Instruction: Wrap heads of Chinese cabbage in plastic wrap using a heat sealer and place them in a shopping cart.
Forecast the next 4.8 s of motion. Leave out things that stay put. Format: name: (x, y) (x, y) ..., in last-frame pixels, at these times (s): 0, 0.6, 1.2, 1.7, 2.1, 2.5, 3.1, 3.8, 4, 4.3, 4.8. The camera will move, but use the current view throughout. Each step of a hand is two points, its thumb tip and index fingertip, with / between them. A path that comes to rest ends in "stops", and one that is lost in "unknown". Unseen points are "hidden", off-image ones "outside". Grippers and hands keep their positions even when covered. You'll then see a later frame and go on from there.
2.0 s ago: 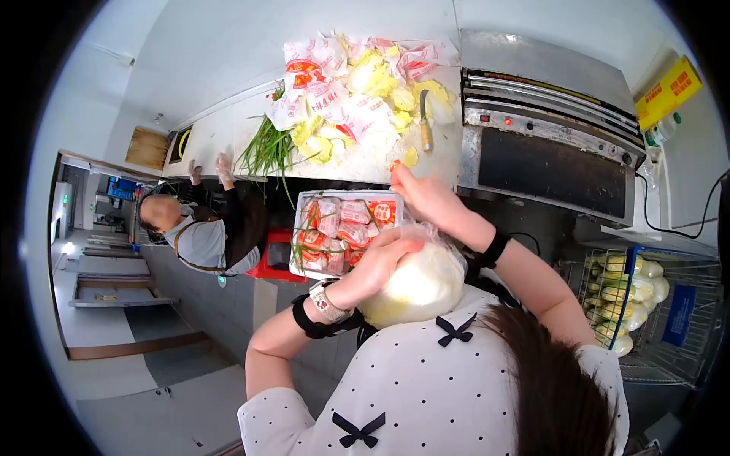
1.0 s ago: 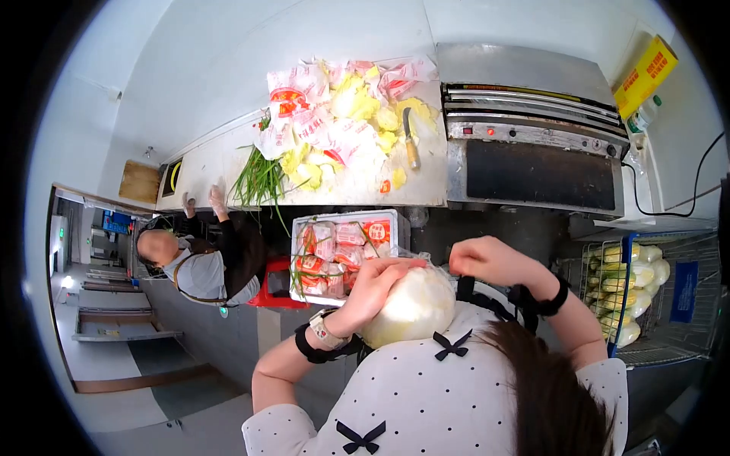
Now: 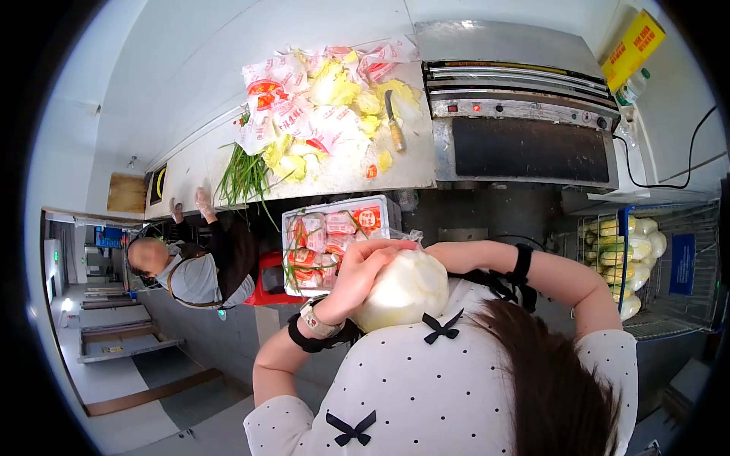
plastic-wrapped Chinese cabbage: (404, 288) (393, 273) (393, 245) (294, 123) (287, 152) (292, 161) (354, 113) (343, 147) (330, 174) (406, 177) (664, 255)
left hand: (392, 252)/(412, 246) (372, 220)/(392, 226) (375, 208)/(397, 218) (262, 149)/(287, 121) (258, 172)/(282, 145) (268, 171)/(298, 148) (248, 170)/(194, 142) (270, 187)/(283, 170) (310, 181)/(323, 167) (380, 180)/(393, 165) (494, 163)/(498, 158)
right hand: (414, 267)/(409, 272) (416, 310)/(380, 230) (410, 227)/(393, 194) (343, 99)/(330, 92) (331, 175)/(338, 132) (306, 179)/(306, 124) (397, 98)/(351, 94) (382, 141)/(353, 136) (352, 178)/(348, 158) (400, 216)/(440, 144) (676, 264)/(667, 256)

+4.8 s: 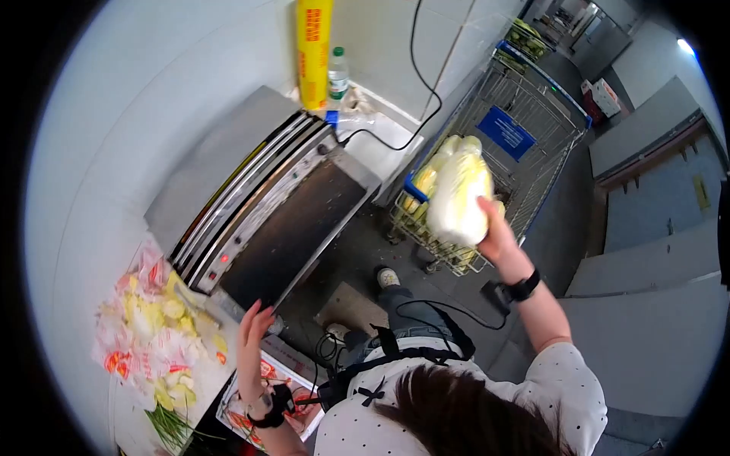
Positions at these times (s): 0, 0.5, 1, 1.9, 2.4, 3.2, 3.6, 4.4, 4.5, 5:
plastic-wrapped Chinese cabbage: (461, 199) (509, 166) (493, 175) hidden hidden hidden hidden hidden hidden hidden
Chinese cabbage in red-and-white wrapper: hidden hidden hidden hidden (304, 418) (304, 418) (307, 395) (295, 414) (288, 425) outside
left hand: (256, 319)/(259, 304) (340, 237)/(333, 236) (384, 188)/(377, 191) (247, 379)/(272, 381) outside outside/(312, 454) (339, 427)/(338, 424) (324, 442)/(323, 440) (317, 454)/(314, 453) outside
right hand: (478, 196)/(467, 191) (504, 162)/(527, 163) (487, 174)/(506, 171) (414, 206)/(406, 207) (301, 430)/(302, 421) (289, 388)/(283, 384) (301, 387)/(301, 387) (301, 407)/(286, 403) (294, 418)/(277, 410) outside

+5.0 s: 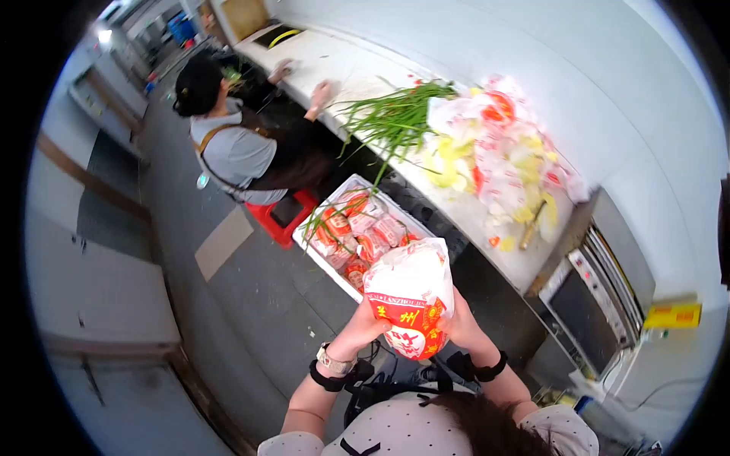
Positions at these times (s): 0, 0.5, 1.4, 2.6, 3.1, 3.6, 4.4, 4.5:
Chinese cabbage in red-and-white wrapper: (408, 299) (478, 317) (577, 338) (587, 311) (571, 277) (567, 239) (587, 237) (595, 236)
left hand: (398, 323)/(383, 271) (447, 315)/(454, 277) (572, 316)/(567, 301) (595, 323)/(581, 281) (543, 278)/(537, 265) (517, 215)/(517, 205) (546, 203)/(535, 171) (555, 224)/(549, 173)
right hand: (432, 320)/(432, 275) (519, 338)/(553, 301) (608, 345)/(616, 339) (592, 339)/(575, 292) (575, 290)/(549, 274) (569, 256)/(548, 244) (572, 240)/(557, 226) (570, 240)/(554, 225)

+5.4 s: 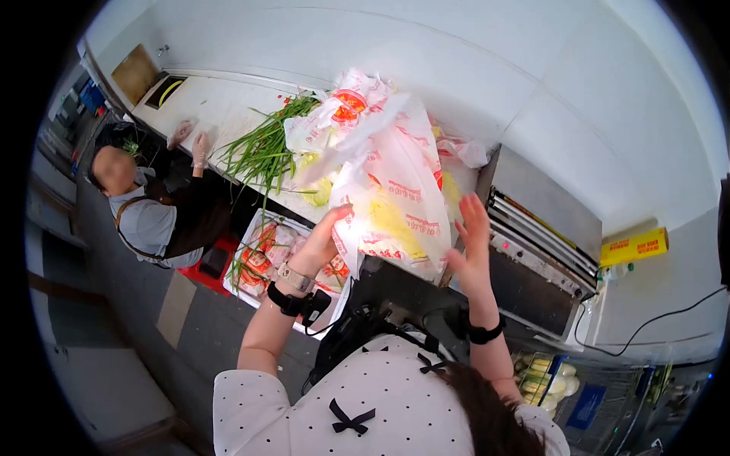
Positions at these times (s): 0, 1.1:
Chinese cabbage in red-and-white wrapper: (390, 217) (387, 246)
left hand: (347, 206)/(364, 203) (345, 235)/(361, 229)
right hand: (452, 235)/(468, 199) (436, 233)/(435, 221)

